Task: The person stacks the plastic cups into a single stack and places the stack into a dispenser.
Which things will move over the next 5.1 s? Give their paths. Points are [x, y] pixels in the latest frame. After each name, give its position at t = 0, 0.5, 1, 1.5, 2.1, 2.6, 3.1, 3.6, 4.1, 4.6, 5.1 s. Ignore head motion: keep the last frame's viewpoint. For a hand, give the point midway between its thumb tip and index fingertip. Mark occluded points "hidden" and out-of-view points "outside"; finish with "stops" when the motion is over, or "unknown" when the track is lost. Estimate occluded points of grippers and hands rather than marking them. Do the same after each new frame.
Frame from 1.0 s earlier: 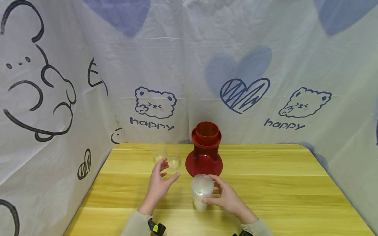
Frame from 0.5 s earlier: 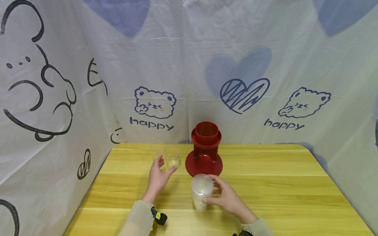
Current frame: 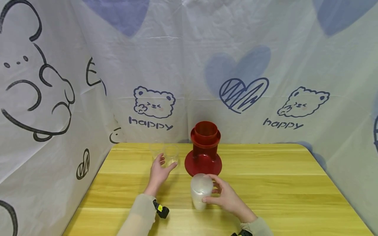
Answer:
clear plastic cup: [172, 157] [173, 156] [174, 156] [176, 157] [176, 156] [179, 155] [184, 153] [194, 161] [200, 170] [201, 176] [201, 180]
left hand: [170, 156] [172, 155] [173, 153] [175, 152] [177, 152] [179, 151] [181, 151] [190, 160] [195, 169] [197, 174] [196, 178]

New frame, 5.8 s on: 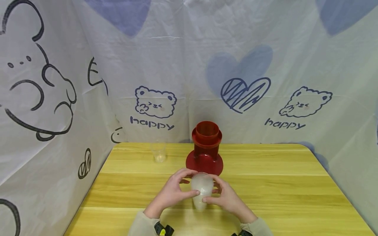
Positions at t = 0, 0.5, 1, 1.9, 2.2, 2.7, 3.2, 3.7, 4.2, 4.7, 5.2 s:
left hand: [197, 179] [197, 179] [196, 179] [165, 154] [159, 150] [156, 146] [157, 146] [158, 145] [158, 146] [157, 147] [160, 149]

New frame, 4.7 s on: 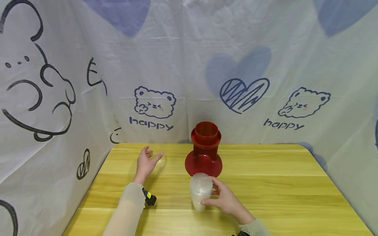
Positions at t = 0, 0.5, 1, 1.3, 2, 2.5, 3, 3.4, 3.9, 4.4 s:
clear plastic cup: [157, 153] [161, 156] [168, 154] [176, 153] [192, 160] [199, 170] [200, 177] [201, 180] [201, 184] [202, 185]
left hand: [156, 148] [159, 149] [166, 146] [173, 146] [187, 155] [195, 165] [196, 171] [196, 176] [196, 179] [197, 180]

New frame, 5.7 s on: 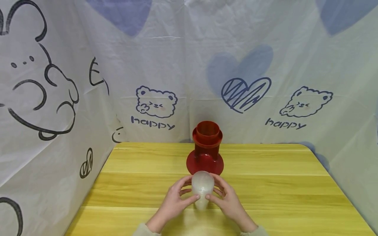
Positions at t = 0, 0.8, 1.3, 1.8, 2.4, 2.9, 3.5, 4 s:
stack of translucent plastic cups: [203, 189] [203, 185] [206, 175] [206, 156] [205, 134] [206, 118] [210, 108] [210, 114]
left hand: [196, 182] [197, 174] [199, 165] [198, 147] [197, 127] [197, 110] [202, 101] [202, 107]
right hand: [205, 180] [207, 174] [210, 164] [210, 146] [210, 123] [211, 106] [214, 97] [213, 104]

